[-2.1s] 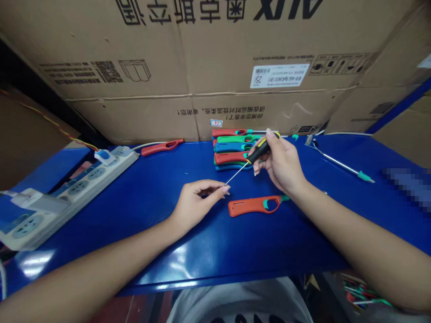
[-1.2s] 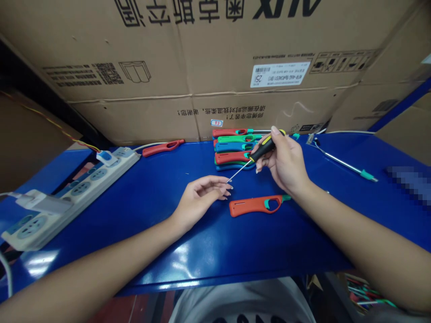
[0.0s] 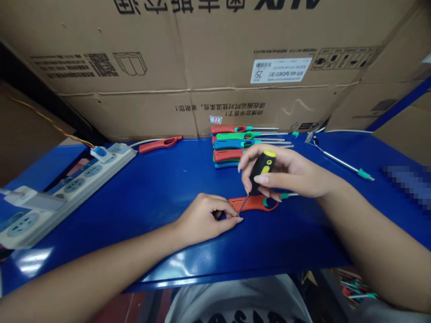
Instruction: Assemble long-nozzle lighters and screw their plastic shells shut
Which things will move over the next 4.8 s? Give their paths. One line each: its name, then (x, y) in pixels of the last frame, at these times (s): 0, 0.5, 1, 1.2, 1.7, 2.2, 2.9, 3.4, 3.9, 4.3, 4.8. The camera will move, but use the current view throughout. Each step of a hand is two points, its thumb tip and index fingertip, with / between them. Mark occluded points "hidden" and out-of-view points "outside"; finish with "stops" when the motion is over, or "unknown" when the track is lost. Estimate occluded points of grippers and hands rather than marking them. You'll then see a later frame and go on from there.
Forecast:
black and yellow screwdriver: (259, 174) (248, 168) (252, 160) (248, 165) (244, 171) (239, 166) (247, 174) (251, 178) (249, 181) (249, 182) (247, 179)
left hand: (243, 219)/(241, 223) (243, 211)/(239, 216) (243, 215)/(241, 194) (241, 219)/(242, 195) (237, 215)/(243, 201) (239, 218)/(238, 205) (239, 215)/(237, 206) (240, 216)/(239, 206) stops
right hand: (256, 179)/(244, 170) (239, 189)/(235, 141) (236, 178)/(243, 137) (233, 179)/(237, 142) (234, 188)/(232, 150) (239, 186)/(227, 144) (232, 191)/(228, 157) (241, 182)/(236, 163) (245, 181)/(230, 160) (241, 187)/(230, 165) (252, 175)/(226, 160)

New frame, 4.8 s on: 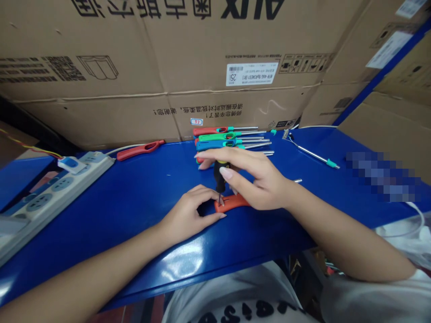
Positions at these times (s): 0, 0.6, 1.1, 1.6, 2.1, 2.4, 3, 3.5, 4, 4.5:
black and yellow screwdriver: (221, 178) (227, 176) (224, 181) (217, 180) (216, 181) (214, 176) (228, 185) (217, 184) (216, 177) (216, 179)
right hand: (225, 173)/(200, 161) (214, 185)/(207, 165) (217, 186)/(202, 163) (225, 172)/(196, 160) (215, 187)/(200, 170) (223, 168)/(196, 158) (214, 194)/(209, 178) (220, 191)/(201, 172) (225, 170)/(198, 162) (215, 177)/(202, 168)

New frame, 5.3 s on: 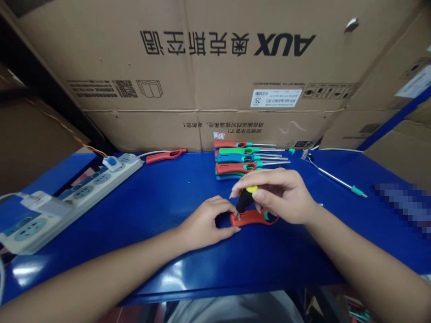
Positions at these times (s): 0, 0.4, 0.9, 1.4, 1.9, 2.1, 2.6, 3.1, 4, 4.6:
black and yellow screwdriver: (245, 199) (242, 194) (240, 198) (240, 204) (247, 200) (245, 203) (238, 199) (232, 204) (331, 124) (310, 145)
orange long-nozzle lighter: (259, 217) (258, 217) (257, 217) (257, 219) (262, 229) (262, 229) (257, 222) (241, 220) (256, 212) (256, 212)
left hand: (239, 230)/(240, 220) (239, 230)/(239, 220) (239, 231)/(240, 219) (239, 230)/(241, 219) (240, 229)/(242, 216) (241, 228)/(243, 218) (242, 228)/(244, 216) (241, 227)/(244, 212) (233, 225)/(240, 204) (235, 224)/(241, 207)
right hand: (248, 192)/(234, 187) (251, 187)/(234, 181) (249, 190)/(229, 187) (246, 201)/(228, 198) (236, 208)/(234, 195) (236, 213)/(230, 197) (244, 198)/(225, 193) (241, 206)/(219, 198) (333, 126)/(328, 110) (311, 146)/(309, 141)

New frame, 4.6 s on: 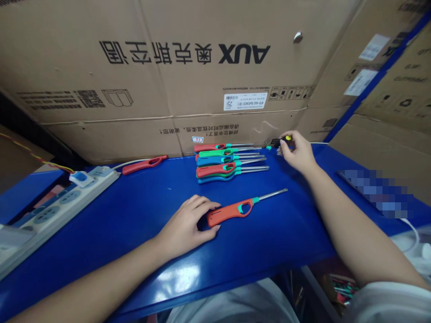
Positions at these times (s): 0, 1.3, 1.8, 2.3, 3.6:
black and yellow screwdriver: (280, 142) (284, 154) (288, 151) (288, 150) (281, 154)
orange long-nozzle lighter: (236, 210) (235, 208) (243, 206) (229, 144) (220, 143)
left hand: (217, 225)/(222, 208) (213, 220)/(218, 206) (222, 212)/(227, 208) (206, 151)/(212, 145) (204, 147)/(207, 144)
right hand: (281, 143)/(279, 139) (279, 164)/(279, 155) (280, 155)/(283, 150) (281, 150)/(277, 147) (275, 158)/(273, 160)

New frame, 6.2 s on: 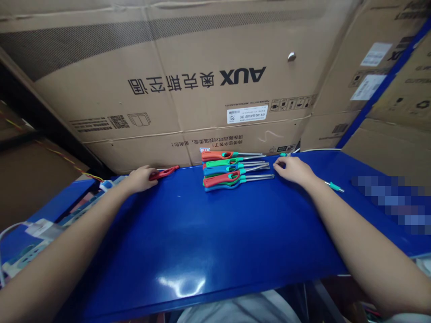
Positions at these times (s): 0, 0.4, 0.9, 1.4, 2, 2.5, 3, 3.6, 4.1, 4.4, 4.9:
red lighter shell half: (163, 172) (152, 153) (236, 220) (231, 218) (230, 214) (229, 216) (236, 198) (239, 233) (235, 226) (232, 220) (231, 220)
red lighter shell half: (163, 175) (152, 156) (236, 223) (231, 221) (230, 217) (229, 219) (233, 215) (227, 204) stops
left hand: (157, 181)/(160, 176) (155, 166)/(153, 173) (230, 231)/(234, 217) (220, 227)/(224, 211) (225, 222)/(224, 214) (225, 224)/(225, 214) (223, 222)/(220, 198) (221, 219)/(222, 205) (224, 232)/(221, 226) (223, 227)/(220, 219) (225, 230)/(225, 218)
right hand: (275, 165)/(274, 166) (241, 180)/(238, 171) (233, 181)/(233, 179) (232, 185)/(232, 179) (245, 222)/(240, 209) (245, 224)/(243, 212) (243, 193)/(249, 196) (249, 232)/(262, 222) (248, 222)/(243, 214) (250, 213)/(242, 209) (246, 211)/(242, 211)

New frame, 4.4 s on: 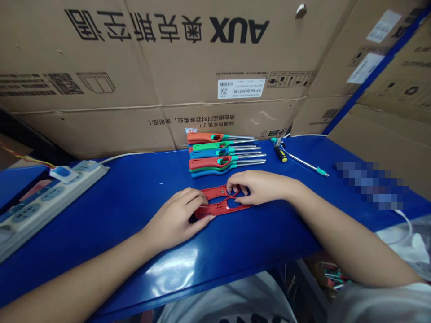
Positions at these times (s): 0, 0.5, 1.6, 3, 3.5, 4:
red lighter shell half: (222, 209) (221, 209) (225, 208) (224, 208) (208, 207) (205, 210)
red lighter shell half: (215, 192) (215, 192) (219, 191) (218, 190) (205, 191) (199, 193)
metal nozzle tube with wires: (302, 162) (302, 162) (299, 158) hidden (272, 142) (231, 181)
left hand: (212, 217)/(209, 208) (214, 219)/(214, 206) (211, 213)/(215, 204) (210, 214)/(215, 206) (192, 215)/(201, 212) (200, 208)/(196, 180)
right hand: (240, 200)/(233, 196) (237, 198)/(232, 199) (287, 133)/(282, 130) unknown

